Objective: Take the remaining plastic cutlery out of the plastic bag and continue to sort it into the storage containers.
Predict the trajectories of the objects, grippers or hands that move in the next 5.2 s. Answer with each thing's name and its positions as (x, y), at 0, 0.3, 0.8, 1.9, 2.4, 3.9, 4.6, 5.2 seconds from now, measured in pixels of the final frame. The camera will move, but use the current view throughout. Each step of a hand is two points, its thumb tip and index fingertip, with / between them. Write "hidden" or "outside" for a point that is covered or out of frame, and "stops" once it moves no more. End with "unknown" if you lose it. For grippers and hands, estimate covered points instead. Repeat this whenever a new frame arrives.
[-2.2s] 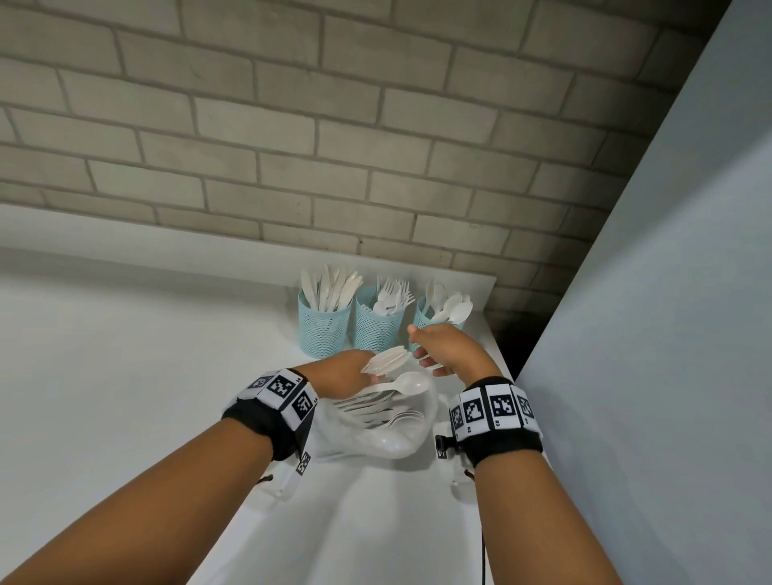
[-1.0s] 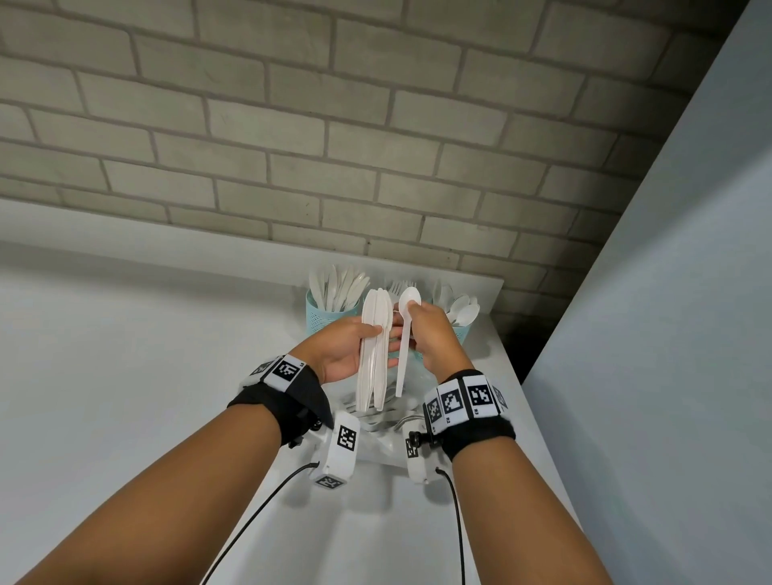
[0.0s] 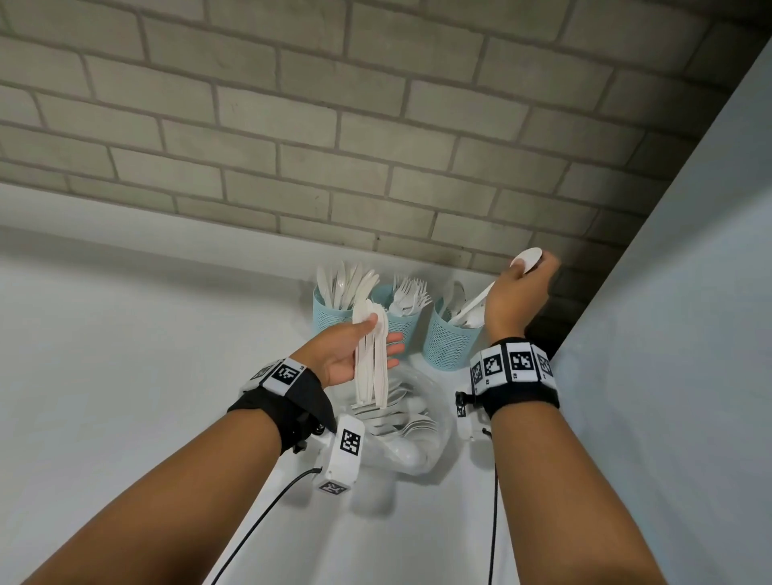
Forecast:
bunch of white plastic knives: (370, 353) (373, 352) (373, 345) (378, 359) (381, 352) (393, 274) (359, 283) hidden
left hand: (379, 322)/(391, 324) (385, 349)/(393, 327) (384, 333)/(393, 319) (386, 334)/(403, 329) (394, 327)/(408, 342) (337, 297)/(339, 324) (336, 360)/(351, 355) (386, 397)/(384, 397)
right hand: (526, 262)/(535, 254) (499, 271)/(500, 269) (439, 269)/(440, 258) (367, 311)/(361, 311) (383, 304)/(378, 309) (415, 250)/(413, 256) (348, 280)/(367, 259) (399, 340)/(406, 348)

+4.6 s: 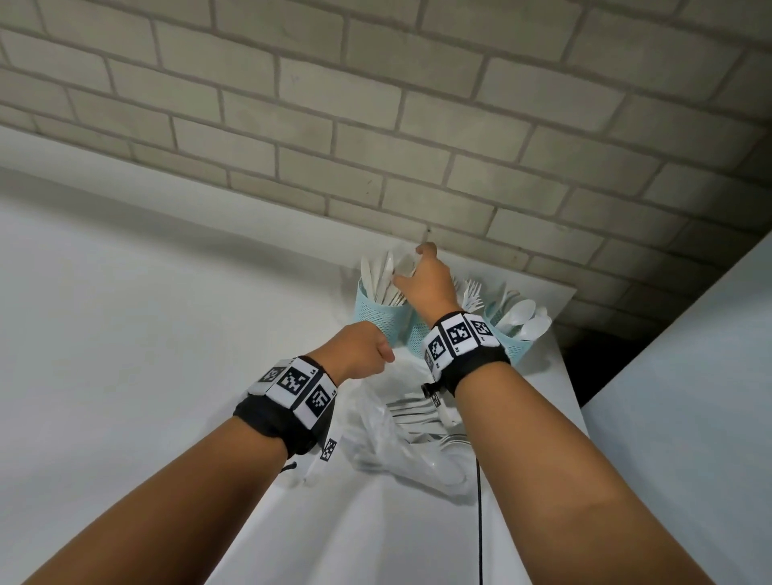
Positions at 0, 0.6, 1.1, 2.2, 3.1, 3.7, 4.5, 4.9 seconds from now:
clear plastic bag of cutlery: (407, 429) (407, 429) (448, 451) (429, 442) (424, 428) (418, 428) stops
bunch of white plastic spoons: hidden hidden hidden (422, 395) (415, 384) (422, 340) (413, 352) (415, 355)
white plastic fork: hidden hidden hidden hidden hidden (433, 343) (432, 357) (444, 359)
left hand: (377, 357)/(393, 353) (426, 402)/(422, 401) (429, 417)/(424, 388) (429, 424)/(400, 412) (421, 400)/(404, 395) (435, 352)/(444, 355) (428, 345)/(444, 351) (428, 352)/(441, 356)
right hand: (396, 273)/(418, 252) (447, 346)/(455, 356) (463, 417)/(450, 390) (467, 402)/(453, 358) (483, 399)/(463, 357) (470, 356)/(464, 327) (437, 319)/(432, 321) (460, 327)/(448, 336)

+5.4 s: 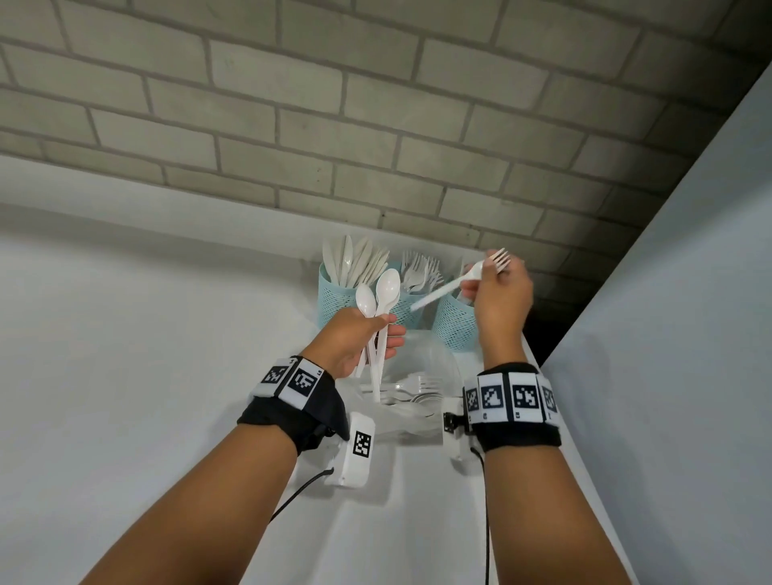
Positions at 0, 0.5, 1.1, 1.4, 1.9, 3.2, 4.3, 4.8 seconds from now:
bunch of white plastic spoons: (378, 326) (371, 323) (385, 322) (392, 323) (393, 320) (468, 258) (495, 249) (482, 268)
white plastic fork: (461, 280) (417, 279) hidden hidden hidden hidden hidden hidden
left hand: (390, 317)/(399, 321) (381, 320)/(390, 313) (393, 308)/(416, 307) (398, 300)/(418, 311) (407, 318)/(413, 301) (390, 308)/(391, 313) (388, 356)/(362, 366) (389, 356)/(367, 364)
right hand: (495, 262)/(484, 257) (420, 273)/(418, 258) (388, 284)/(391, 260) (403, 279)/(404, 275) (381, 280)/(401, 258) (453, 232)/(444, 255) (486, 227)/(475, 248) (470, 240)/(489, 233)

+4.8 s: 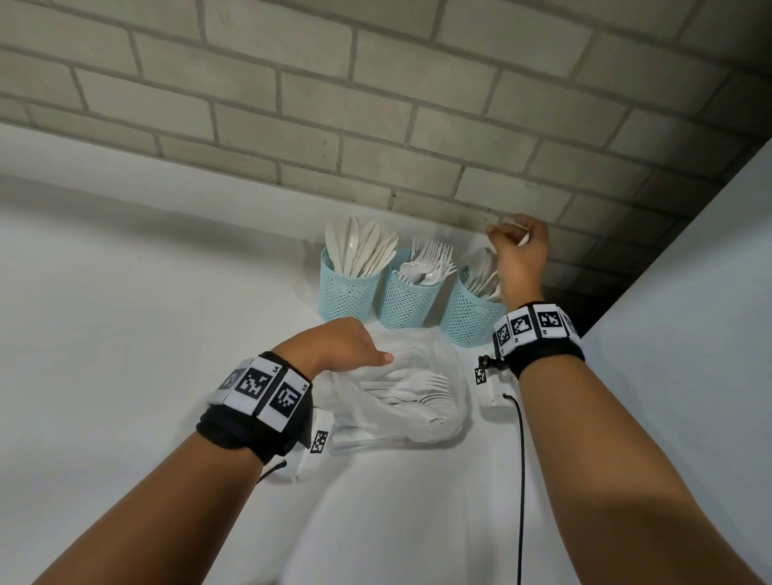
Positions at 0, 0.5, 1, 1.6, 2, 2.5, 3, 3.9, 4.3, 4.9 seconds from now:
clear plastic bag of cutlery: (391, 396) (392, 397) (408, 412) (401, 415) (400, 416) (391, 418) (399, 417) (393, 408) stops
left hand: (393, 355)/(369, 362) (381, 368)/(375, 351) (415, 387)/(401, 381) (388, 409)/(398, 378) (389, 401)/(384, 383) (381, 408)/(371, 389) (384, 387)/(380, 361) (401, 328)/(402, 334) (414, 309)/(420, 312) (405, 312)/(421, 318)
right hand: (488, 227)/(510, 220) (451, 251)/(441, 251) (432, 356)/(420, 355) (463, 379)/(430, 353) (467, 381)/(434, 357) (462, 376)/(432, 360) (458, 382)/(434, 363) (448, 370)/(430, 344) (414, 272)/(402, 274) (427, 273)/(407, 277)

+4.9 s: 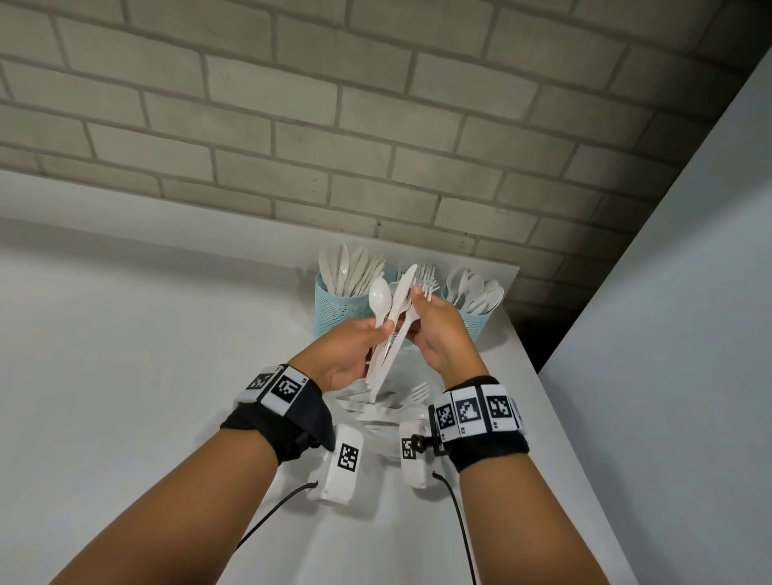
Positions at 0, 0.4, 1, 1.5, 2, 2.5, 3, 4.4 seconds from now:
white plastic spoon: (378, 328) (363, 326) (353, 302) (350, 308) (352, 305) (329, 316) (340, 313) (477, 291)
white plastic knife: (391, 323) (380, 315) (366, 287) (362, 297) (366, 295) (384, 235) (361, 256) hidden
small bunch of white plastic forks: (399, 337) (410, 310) (422, 262) (396, 273) hidden hidden hidden hidden
left hand: (395, 324)/(409, 329) (382, 317)/(397, 317) (366, 286)/(379, 281) (367, 300)/(373, 287) (369, 301)/(379, 289) (340, 301)/(352, 292) (338, 296)/(355, 294) (383, 445)/(382, 406)
right hand: (413, 289)/(395, 293) (432, 278)/(422, 275) (442, 233)/(433, 229) (398, 263)/(395, 256) (359, 248)/(369, 229) (416, 189)/(407, 187) (354, 236)/(352, 223) (469, 277)/(465, 267)

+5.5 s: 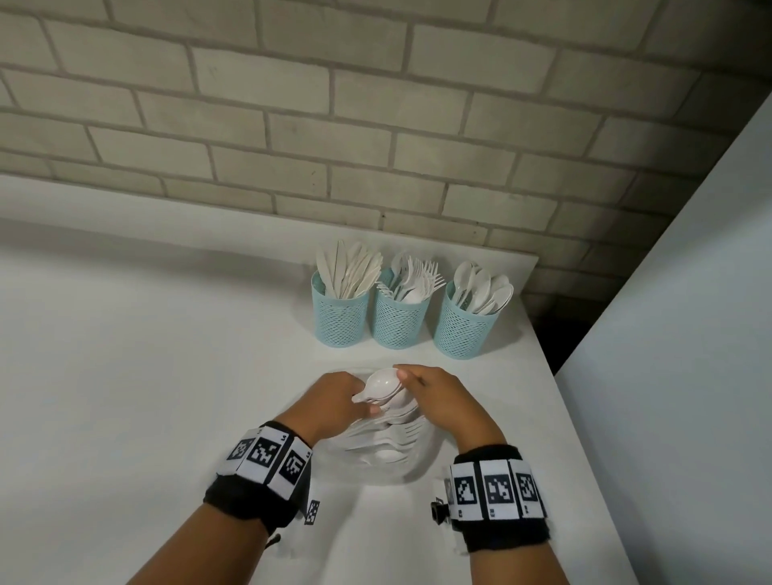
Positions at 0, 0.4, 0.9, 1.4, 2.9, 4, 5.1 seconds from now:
small stack of white plastic spoons: (365, 394) (363, 396) (357, 389) (354, 370) (327, 343) (318, 335) (348, 350)
pair of white plastic knives: hidden hidden (381, 404) (376, 393) (379, 331) (356, 259) hidden
white plastic fork: hidden hidden hidden hidden (346, 329) (330, 332) (440, 241)
left hand: (382, 407)/(367, 415) (378, 409)/(346, 411) (380, 405)/(342, 406) (384, 385)/(370, 399) (363, 317)/(369, 317) (334, 294)/(356, 307) (363, 311)/(381, 327)
right hand: (400, 368)/(389, 371) (409, 374)/(395, 374) (415, 374)/(401, 383) (421, 370)/(413, 382) (379, 276)/(363, 291) (356, 220)/(348, 210) (474, 221)/(470, 214)

